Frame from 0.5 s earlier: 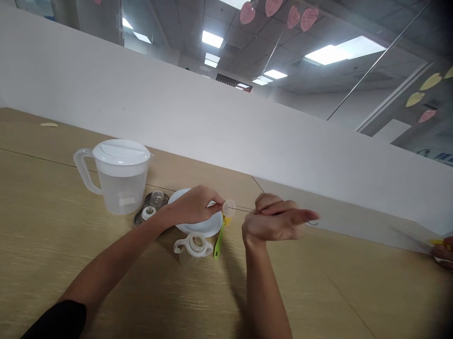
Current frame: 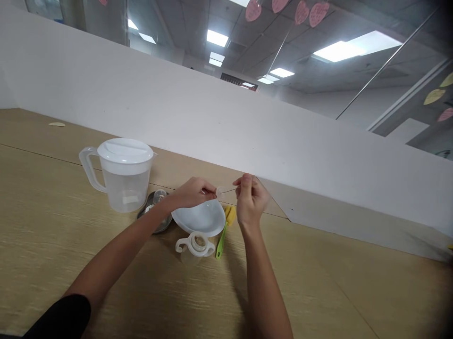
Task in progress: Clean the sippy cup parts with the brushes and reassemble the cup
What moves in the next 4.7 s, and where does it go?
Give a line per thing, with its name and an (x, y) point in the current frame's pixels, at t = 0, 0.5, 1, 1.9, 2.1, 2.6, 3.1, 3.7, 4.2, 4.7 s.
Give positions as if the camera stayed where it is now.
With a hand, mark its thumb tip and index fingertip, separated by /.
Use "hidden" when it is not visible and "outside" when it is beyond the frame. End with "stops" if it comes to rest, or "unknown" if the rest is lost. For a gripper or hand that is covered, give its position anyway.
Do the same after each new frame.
thin wire straw brush: (231, 190) (227, 185) (234, 184) (252, 186) (260, 187) (235, 193) (215, 202) hidden hidden hidden
clear straw with round valve: (222, 197) (214, 188) (220, 189) (224, 191) (223, 192) (199, 214) (203, 209) (230, 210) (229, 219) (228, 220)
right hand: (248, 176)/(234, 189) (235, 175)/(227, 183) (243, 174)/(234, 176) (285, 175)/(271, 179) (305, 177)/(290, 182) (245, 177)/(240, 179) (225, 195)/(223, 194) (220, 210)/(219, 207) (218, 217)/(222, 224) (216, 218)/(219, 222)

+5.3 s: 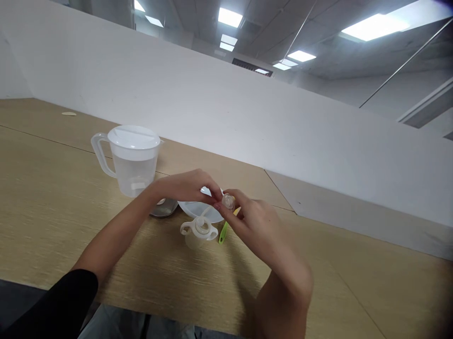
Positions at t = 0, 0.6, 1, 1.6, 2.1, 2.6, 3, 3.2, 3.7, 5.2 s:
clear straw with round valve: (228, 202) (227, 205) (221, 210) (215, 216) (209, 221) (209, 221) (209, 221) (209, 221) (209, 221) hidden
white screw collar with clear nipple: hidden hidden (159, 200) (165, 191) (204, 169) (221, 173) (224, 181) (225, 187) (222, 208) (203, 227)
left hand: (217, 204)/(223, 210) (211, 209)/(220, 216) (163, 196)/(168, 193) (172, 183)/(180, 179) (202, 165)/(212, 155) (217, 164)/(212, 155) (215, 169)/(208, 163) (217, 173)/(211, 163) (194, 208)/(196, 192) (196, 235)/(195, 217)
right hand: (219, 203)/(219, 203) (214, 206)/(220, 213) (196, 221)/(210, 218) (193, 208)/(203, 196) (194, 188)/(217, 151) (209, 180)/(219, 161) (211, 192)/(216, 170) (215, 198)/(218, 176) (219, 210)/(214, 205) (211, 214)/(200, 206)

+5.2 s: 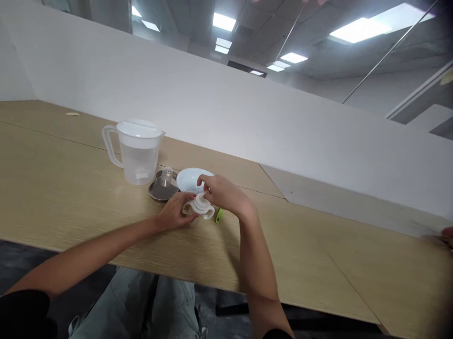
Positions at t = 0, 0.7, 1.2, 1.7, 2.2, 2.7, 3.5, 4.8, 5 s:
clear dome cap: (167, 175) (167, 175) (167, 175) (167, 175) (167, 175) (166, 177) (167, 177) (192, 184) (201, 187)
left hand: (196, 215)/(195, 200) (197, 217)/(198, 197) (199, 221)/(199, 194) (200, 221)/(196, 193) (177, 191)/(174, 189) (174, 188)/(174, 179) (173, 188)/(171, 182) (187, 192)/(181, 174) (193, 209)/(189, 182)
right hand: (208, 193)/(198, 188) (201, 207)/(195, 189) (195, 206)/(197, 186) (194, 202)/(195, 195) (191, 202)/(199, 191) (195, 195)/(202, 188) (198, 192)/(203, 186) (192, 193)/(183, 167) (203, 197)/(190, 174)

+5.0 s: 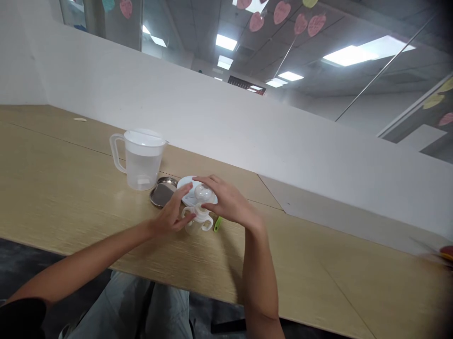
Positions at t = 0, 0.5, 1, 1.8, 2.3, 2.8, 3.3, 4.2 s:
clear dome cap: (203, 194) (201, 206) stops
left hand: (194, 215)/(191, 189) (201, 223)/(199, 197) (203, 225)/(200, 197) (204, 226)/(202, 201) (202, 222)/(201, 205) (200, 221)/(200, 202) (199, 223)/(200, 205) (196, 221)/(197, 201)
right hand: (204, 204)/(193, 182) (205, 217)/(199, 202) (203, 218)/(199, 201) (205, 220)/(199, 203) (199, 215)/(208, 203) (198, 217)/(209, 208) (197, 214)/(204, 206) (194, 205)/(200, 208)

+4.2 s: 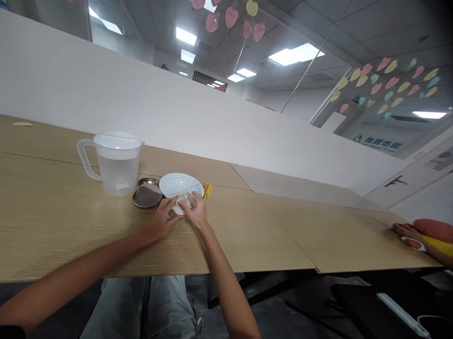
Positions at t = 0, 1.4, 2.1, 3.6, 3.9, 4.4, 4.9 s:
white screw collar with clear nipple: (182, 204) (182, 204) (183, 202) (188, 197) (191, 195) (198, 189) (215, 181)
right hand: (179, 201)/(184, 202) (198, 192)/(193, 187) (189, 192)/(184, 193) (186, 205)/(185, 191) (189, 205)/(187, 190) (196, 195)/(197, 182) (212, 184)/(216, 175)

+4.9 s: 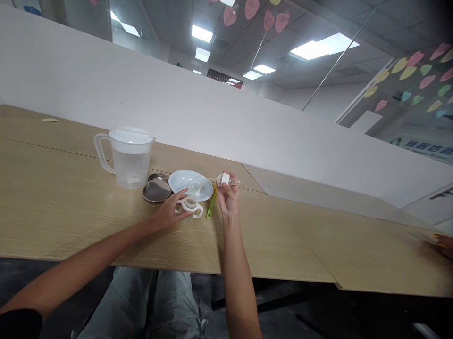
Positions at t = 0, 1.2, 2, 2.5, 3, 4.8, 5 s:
white screw collar with clear nipple: (226, 179) (198, 188) (206, 186) (213, 184) (206, 186) (204, 194) (207, 192)
right hand: (222, 183)/(227, 174) (193, 192)/(194, 183) (201, 188)/(205, 184) (211, 192)/(203, 181) (202, 188)/(208, 178) (201, 190)/(199, 194) (204, 188)/(203, 189)

